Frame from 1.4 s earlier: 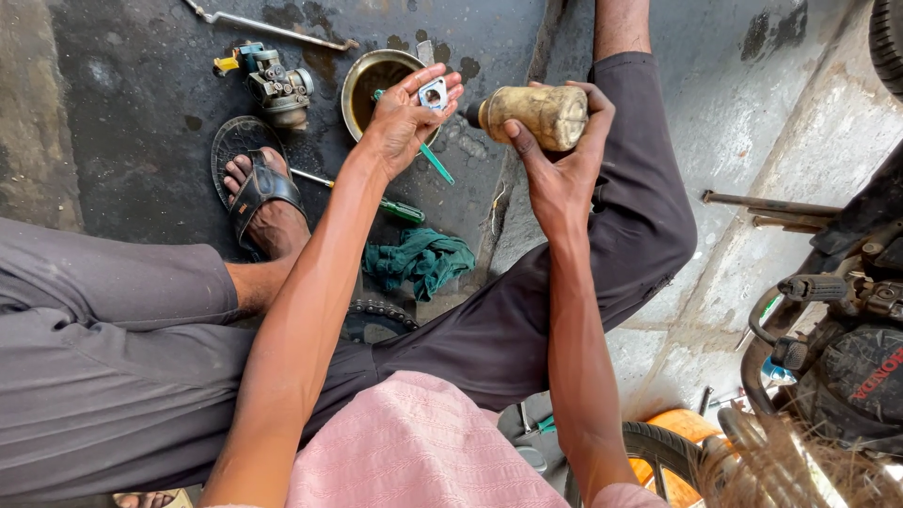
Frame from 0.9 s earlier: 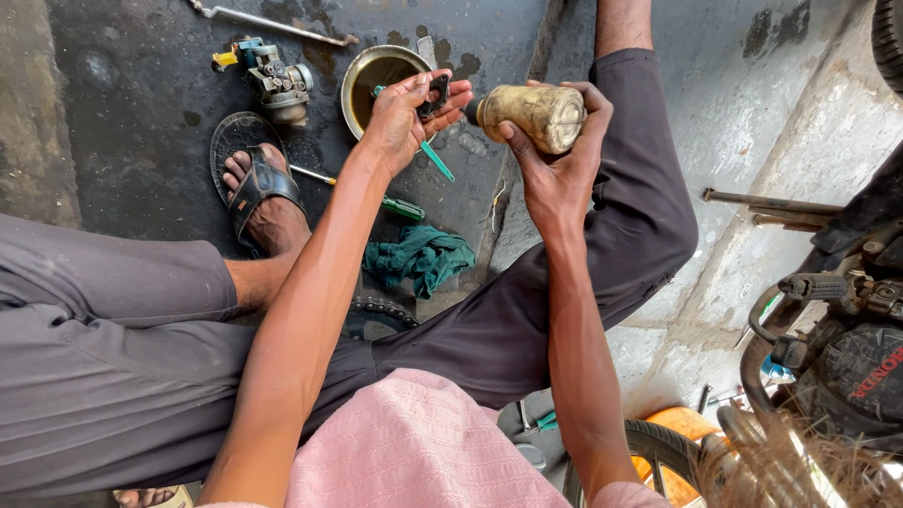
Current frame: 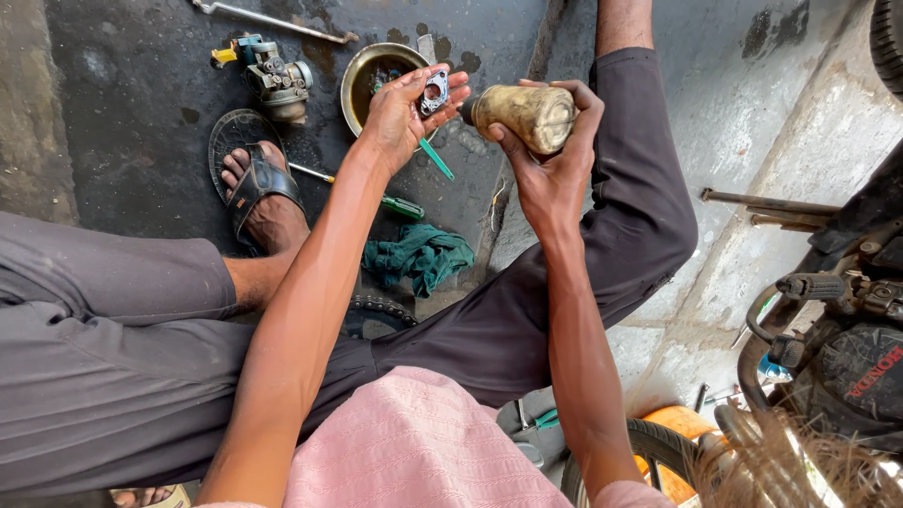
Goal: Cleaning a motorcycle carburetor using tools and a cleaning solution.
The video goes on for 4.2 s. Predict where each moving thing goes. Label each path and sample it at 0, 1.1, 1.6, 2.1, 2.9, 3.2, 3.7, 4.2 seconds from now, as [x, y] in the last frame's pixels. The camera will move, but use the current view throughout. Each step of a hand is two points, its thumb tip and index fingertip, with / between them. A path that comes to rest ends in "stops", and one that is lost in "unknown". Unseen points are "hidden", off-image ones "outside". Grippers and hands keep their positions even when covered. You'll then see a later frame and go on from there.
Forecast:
small black and silver carburetor flange spacer: [433, 93] [418, 94] [416, 81] [404, 66] [396, 80] [372, 55] [386, 51] [406, 65]
yellowed plastic squeeze bottle with black nozzle: [523, 116] [517, 113] [511, 135] [478, 160] [481, 163] stops
left hand: [420, 71]/[447, 63] [414, 58]/[428, 76] [408, 47]/[429, 66] [407, 57]/[416, 29] [398, 86]/[383, 81] [381, 65]/[372, 72] [397, 67]/[397, 71] [420, 81]/[387, 64]
right hand: [490, 127]/[555, 86] [524, 109]/[550, 95] [543, 102]/[517, 111] [476, 162]/[496, 144] [477, 175]/[499, 143] [475, 162]/[501, 140] [476, 152]/[505, 132] [479, 152]/[507, 132]

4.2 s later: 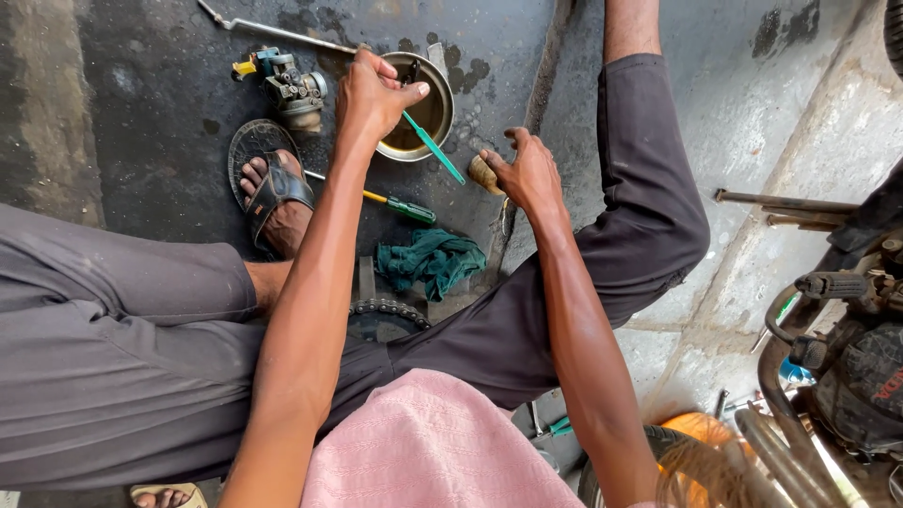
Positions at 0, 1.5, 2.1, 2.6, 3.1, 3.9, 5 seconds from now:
small black and silver carburetor flange spacer: [409, 73] [393, 63] [386, 81] [405, 59] [382, 38] outside outside
screwdriver with green handle and yellow shaft: [378, 198] [378, 198] [378, 198] [378, 198] [375, 208] [436, 223] [438, 225]
left hand: [423, 87]/[390, 72] [409, 74]/[387, 59] [399, 97]/[375, 73] [423, 72]/[397, 61] outside outside outside
right hand: [483, 155]/[510, 134] [482, 155]/[508, 135] [480, 152]/[507, 132] [501, 120]/[511, 115] [399, 229]/[411, 205] [462, 233]/[462, 238] [453, 145]/[456, 148]

